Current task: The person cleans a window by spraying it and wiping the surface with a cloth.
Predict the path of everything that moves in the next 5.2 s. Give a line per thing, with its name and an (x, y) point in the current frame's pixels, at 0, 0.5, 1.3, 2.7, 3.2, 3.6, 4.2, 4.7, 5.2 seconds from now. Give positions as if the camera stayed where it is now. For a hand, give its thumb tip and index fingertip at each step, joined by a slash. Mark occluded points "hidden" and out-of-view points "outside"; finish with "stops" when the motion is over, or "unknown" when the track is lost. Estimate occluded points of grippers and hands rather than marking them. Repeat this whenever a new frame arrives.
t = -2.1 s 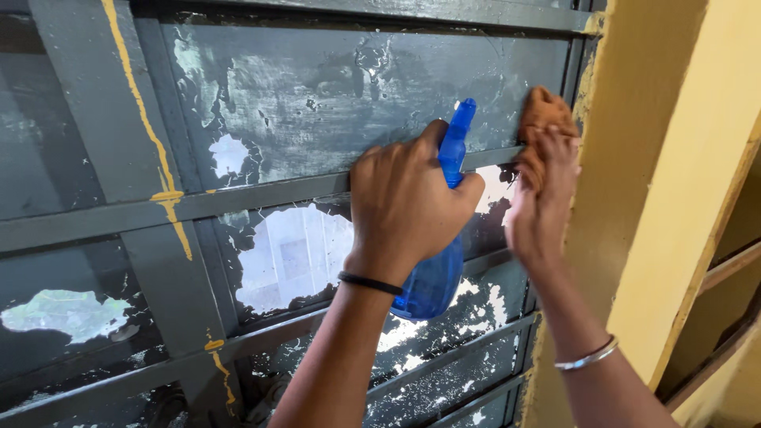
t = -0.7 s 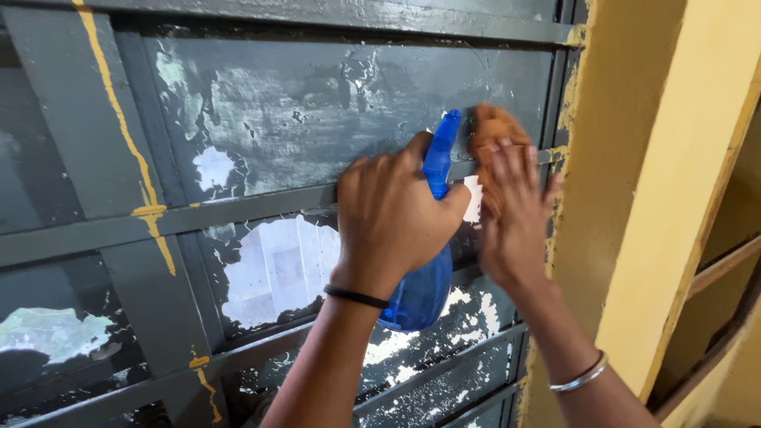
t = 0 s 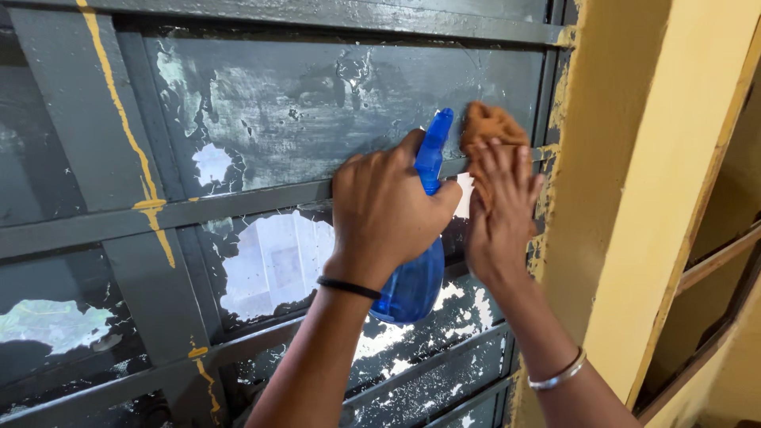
blue spray bottle: (417, 250) (419, 253) (417, 254) (415, 253) (392, 267) (381, 335) (382, 347) (385, 348) (391, 348)
orange cloth: (493, 138) (475, 143) (511, 141) (511, 138) (504, 142) (505, 142) (523, 118) (497, 132) (513, 118)
left hand: (450, 178)/(429, 160) (451, 179)/(439, 148) (445, 196)/(437, 146) (445, 194)/(428, 179) (412, 215)/(428, 175) (402, 290)/(415, 264) (414, 289)/(413, 272) (420, 296)/(415, 276) (422, 294)/(416, 279)
right hand: (477, 192)/(477, 149) (465, 196)/(457, 154) (504, 169)/(506, 142) (499, 173)/(508, 142) (487, 181)/(504, 142) (487, 179)/(505, 142) (496, 158)/(509, 119) (480, 176)/(488, 133) (487, 153)/(501, 111)

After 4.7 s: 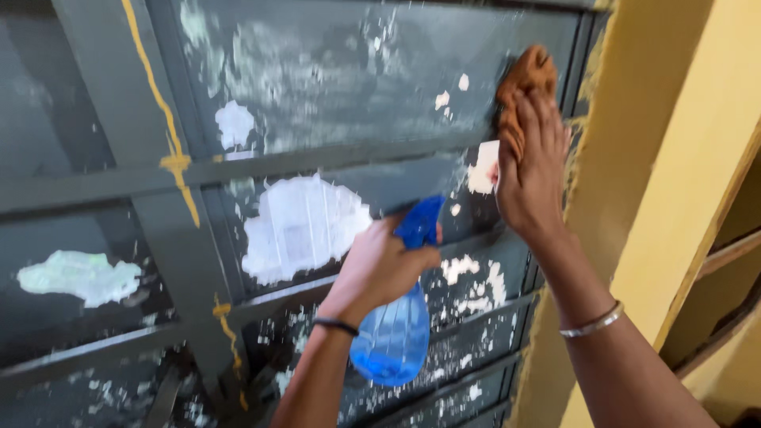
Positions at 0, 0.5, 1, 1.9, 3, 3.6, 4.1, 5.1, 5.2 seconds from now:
blue spray bottle: (398, 304) (403, 304) (411, 310) (416, 310) stops
orange cloth: (524, 90) (543, 76) (525, 81) (512, 175) (518, 206) (495, 231) (497, 223) (497, 213) (493, 221)
right hand: (503, 138)/(515, 92) (512, 114)/(530, 69) (497, 131)/(503, 84) (478, 219)/(483, 182) (492, 236)/(475, 206) (467, 265)/(459, 227) (476, 252)/(458, 220) (463, 249)/(454, 211) (464, 253)/(450, 218)

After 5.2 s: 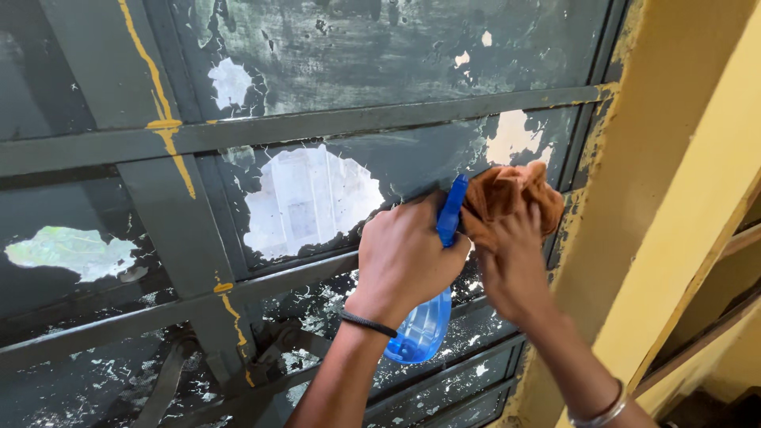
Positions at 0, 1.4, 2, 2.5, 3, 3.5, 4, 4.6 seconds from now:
orange cloth: (514, 199) (526, 202) (502, 179) (522, 185) (539, 172) (502, 195) (500, 182) (519, 192)
right hand: (481, 232)/(467, 195) (497, 240)/(496, 199) (478, 226)/(474, 187) (509, 218)/(491, 180) (495, 198)/(501, 156) (474, 237)/(472, 195) (484, 218)/(475, 178) (482, 229)/(477, 195)

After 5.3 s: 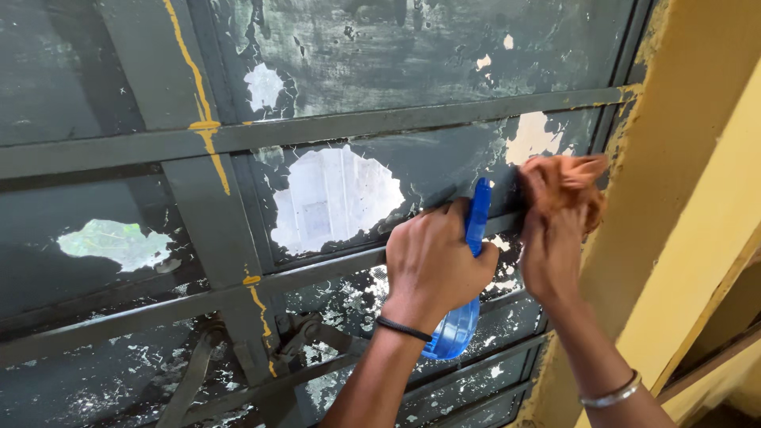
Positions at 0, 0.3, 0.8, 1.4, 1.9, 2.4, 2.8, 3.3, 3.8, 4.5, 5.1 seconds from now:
orange cloth: (562, 188) (535, 203) (538, 194) (546, 193) (540, 197) (533, 206) (544, 213) (536, 217) (535, 220) (535, 216) (540, 216)
right hand: (530, 210)/(522, 173) (505, 243)/(488, 210) (519, 225)/(494, 198) (517, 218)/(496, 200) (522, 223)/(505, 209) (503, 240)/(488, 210) (519, 246)/(515, 211) (515, 251)/(497, 215) (512, 251)/(498, 222) (517, 249)/(503, 220) (525, 250)/(502, 219)

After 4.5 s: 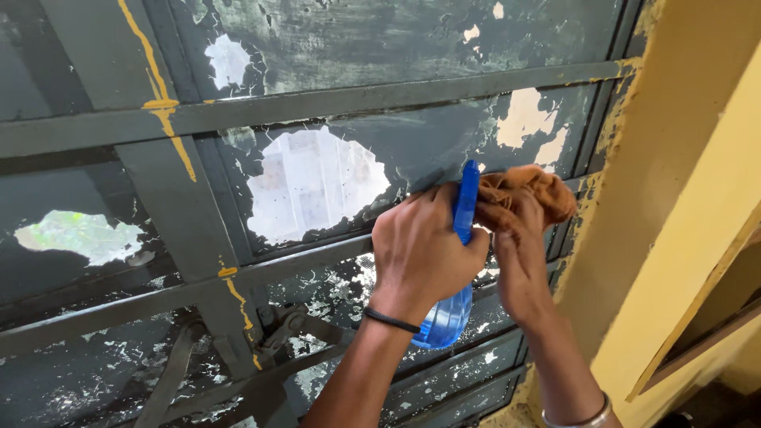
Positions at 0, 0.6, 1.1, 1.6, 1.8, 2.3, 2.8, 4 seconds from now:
orange cloth: (526, 195) (531, 195) (541, 193) (549, 196) (519, 215) (528, 196) (535, 187) (555, 188)
right hand: (508, 229)/(494, 199) (515, 230)/(493, 199) (534, 215)/(505, 192) (526, 217)/(506, 191) (495, 245)/(483, 214) (495, 221)/(485, 194) (513, 208)/(496, 186) (511, 217)/(508, 186)

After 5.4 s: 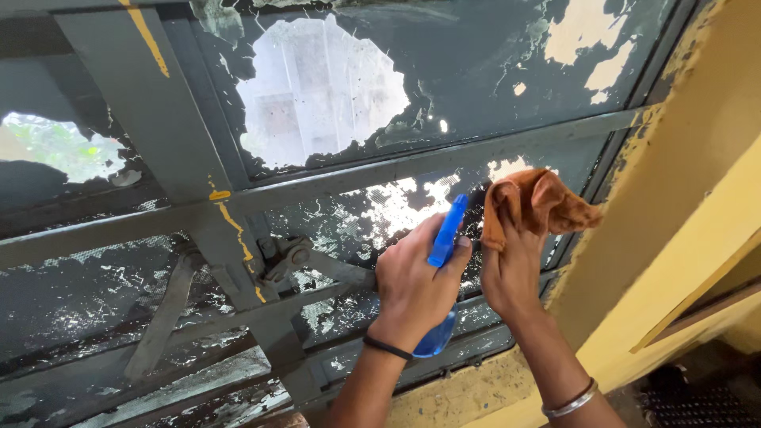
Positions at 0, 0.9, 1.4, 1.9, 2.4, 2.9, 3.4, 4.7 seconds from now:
blue spray bottle: (441, 272) (447, 272) (454, 270) (452, 272) (453, 276) (454, 271) (452, 274) (457, 277)
orange cloth: (535, 203) (535, 202) (508, 208) (530, 206) (562, 188) (547, 179) (495, 204) (553, 191)
left hand: (468, 239)/(457, 226) (463, 250)/(456, 224) (469, 250)/(457, 229) (463, 259)/(453, 228) stops
right hand: (488, 233)/(501, 194) (492, 237)/(502, 204) (462, 243)/(458, 211) (498, 223)/(492, 188) (516, 212)/(511, 182) (494, 216)/(487, 188) (480, 237)/(468, 206) (506, 220)/(505, 190)

